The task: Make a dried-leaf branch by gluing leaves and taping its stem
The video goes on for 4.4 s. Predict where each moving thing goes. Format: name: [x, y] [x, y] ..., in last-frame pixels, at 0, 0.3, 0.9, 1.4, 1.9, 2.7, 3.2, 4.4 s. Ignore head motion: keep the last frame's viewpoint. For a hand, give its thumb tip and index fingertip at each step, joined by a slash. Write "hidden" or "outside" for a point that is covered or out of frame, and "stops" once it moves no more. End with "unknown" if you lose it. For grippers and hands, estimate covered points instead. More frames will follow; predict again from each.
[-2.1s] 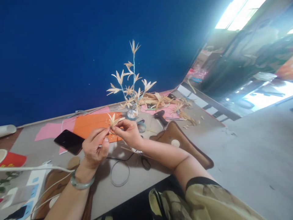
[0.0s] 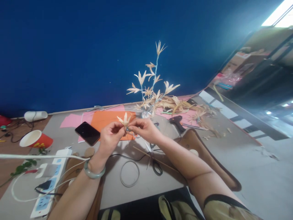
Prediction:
left hand: [126, 127]/[124, 127] [125, 129]/[123, 129] [126, 129]/[124, 128] [128, 126]/[124, 126] [128, 126]/[125, 127] [128, 130]/[126, 130] [132, 132]/[127, 132] [131, 130]/[127, 132]
right hand: [128, 127]/[127, 129] [128, 128]/[128, 130] [128, 129]/[128, 132] [129, 126]/[129, 129] [127, 129]/[129, 132] [128, 130]/[130, 131] [131, 133]/[134, 134] [129, 131]/[135, 132]

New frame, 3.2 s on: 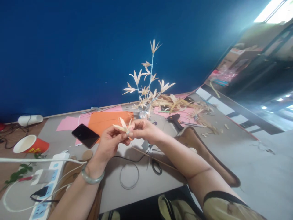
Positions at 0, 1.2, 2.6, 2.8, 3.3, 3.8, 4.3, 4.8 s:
small dried-leaf sprig on wire stem: [125, 127] [124, 126] [121, 122] [116, 119] [109, 117] [110, 117] stops
light blue tape strip: [146, 145] [144, 145] [136, 142] [130, 128] [128, 125] [129, 127] stops
left hand: [128, 134]/[124, 133] [127, 131]/[124, 134] [125, 128]/[123, 129] [120, 123]/[119, 124] [112, 120]/[110, 121] [113, 121]/[111, 122] stops
right hand: [128, 135]/[131, 135] [126, 133]/[132, 133] [127, 132]/[123, 127] [134, 127]/[131, 126] [136, 121]/[140, 128] [132, 124]/[137, 123] [143, 117]/[146, 121] [136, 119]/[140, 120]

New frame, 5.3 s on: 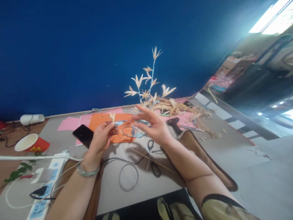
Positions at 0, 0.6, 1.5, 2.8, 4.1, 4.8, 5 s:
small dried-leaf sprig on wire stem: [113, 119] [113, 119] [114, 119] [115, 119] [124, 125] stops
light blue tape strip: [133, 130] [131, 128] [130, 130] [131, 130] [138, 144] stops
left hand: [115, 122]/[114, 124] [116, 123]/[114, 124] [116, 123]/[115, 125] [118, 124]/[116, 125] [127, 130]/[125, 132] stops
right hand: [135, 125]/[135, 117] [137, 121]/[138, 116] [146, 114]/[163, 91] [143, 122]/[143, 99] [126, 132]/[128, 133] stops

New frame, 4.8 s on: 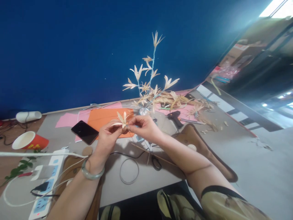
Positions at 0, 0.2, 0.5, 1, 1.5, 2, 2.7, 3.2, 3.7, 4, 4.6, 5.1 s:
small dried-leaf sprig on wire stem: [123, 122] [124, 121] [124, 121] [123, 121] [122, 121] [123, 122] [122, 120] [119, 118] [115, 118] [123, 121] stops
light blue tape strip: [139, 139] [140, 139] [141, 139] [144, 140] [143, 141] [143, 141] [143, 141] [127, 125] [127, 123] [142, 137] stops
left hand: [126, 128]/[125, 128] [126, 127]/[125, 126] [126, 127]/[127, 128] [126, 127]/[125, 129] [125, 126]/[124, 127] [126, 130]/[124, 126] [125, 127]/[123, 129] [122, 124]/[122, 125] [120, 122]/[118, 122] [126, 126]/[123, 126] [126, 125]/[124, 126] [127, 126]/[122, 126]
right hand: [125, 127]/[128, 129] [126, 127]/[129, 128] [127, 127]/[130, 128] [125, 128]/[131, 128] [125, 128]/[128, 128] [126, 129]/[129, 130] [125, 128]/[128, 128] [127, 122]/[133, 128] [135, 122]/[136, 124] [132, 135]/[128, 124] [125, 127]/[130, 129] [125, 128]/[128, 128]

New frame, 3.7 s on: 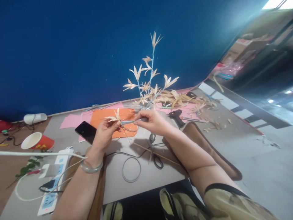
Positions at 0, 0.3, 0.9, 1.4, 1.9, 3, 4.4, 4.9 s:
small dried-leaf sprig on wire stem: [116, 117] [124, 121] [123, 120] [123, 120] [121, 121] [124, 121] [123, 120] [120, 120]
light blue tape strip: [128, 122] [142, 136] [144, 137] [143, 137] stops
left hand: [121, 122]/[119, 121] [127, 125]/[125, 126] [127, 124]/[126, 126] [128, 126]/[123, 126] [126, 126]/[123, 127] [126, 126]/[124, 128] [127, 127]/[125, 125] [125, 125]/[123, 128]
right hand: [135, 122]/[137, 123] [133, 133]/[129, 123] [126, 127]/[131, 128] [126, 127]/[129, 128] stops

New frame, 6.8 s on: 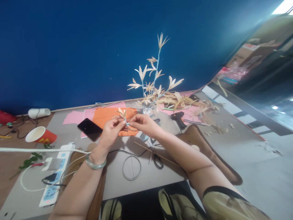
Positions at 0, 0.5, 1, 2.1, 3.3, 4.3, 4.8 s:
light blue tape strip: [143, 136] [143, 135] [147, 141] [147, 142] [148, 141] [148, 139] [143, 135]

